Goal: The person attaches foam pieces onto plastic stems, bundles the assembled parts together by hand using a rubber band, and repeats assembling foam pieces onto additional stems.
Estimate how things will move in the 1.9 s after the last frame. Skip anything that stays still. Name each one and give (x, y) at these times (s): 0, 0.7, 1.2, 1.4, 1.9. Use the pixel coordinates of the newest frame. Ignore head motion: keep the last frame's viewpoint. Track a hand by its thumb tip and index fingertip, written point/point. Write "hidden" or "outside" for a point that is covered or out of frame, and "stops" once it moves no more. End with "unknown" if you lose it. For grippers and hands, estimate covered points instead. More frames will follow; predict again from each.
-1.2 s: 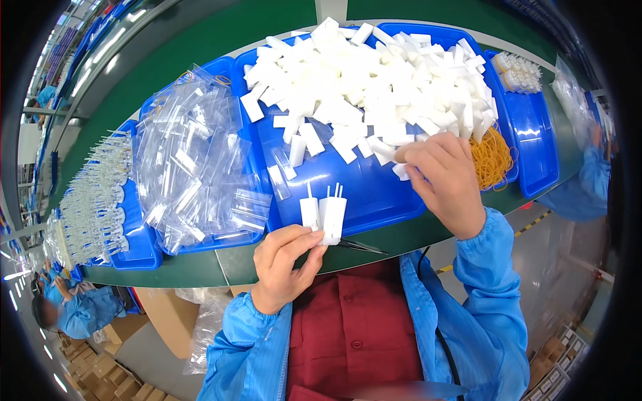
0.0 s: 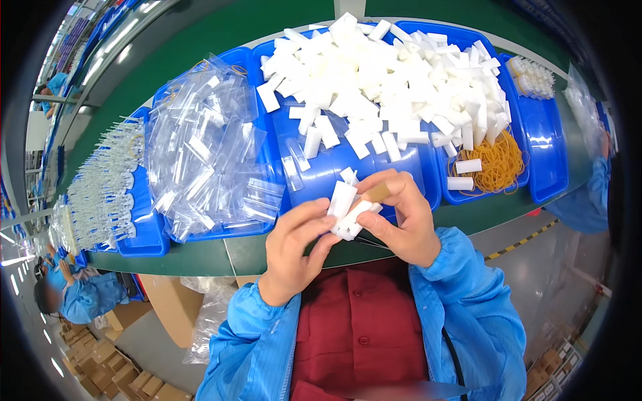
bunch of white foam pieces on plastic stems: (348, 212) (348, 215) (354, 220) (345, 222) (258, 206)
left hand: (342, 235)/(335, 221) (347, 241)/(332, 204) (355, 245)/(349, 222) (346, 245)/(341, 225) (271, 227)/(244, 219)
right hand: (357, 219)/(367, 201) (362, 241)/(370, 227) (363, 247)/(364, 221) (356, 247)/(364, 220) (319, 190)/(313, 183)

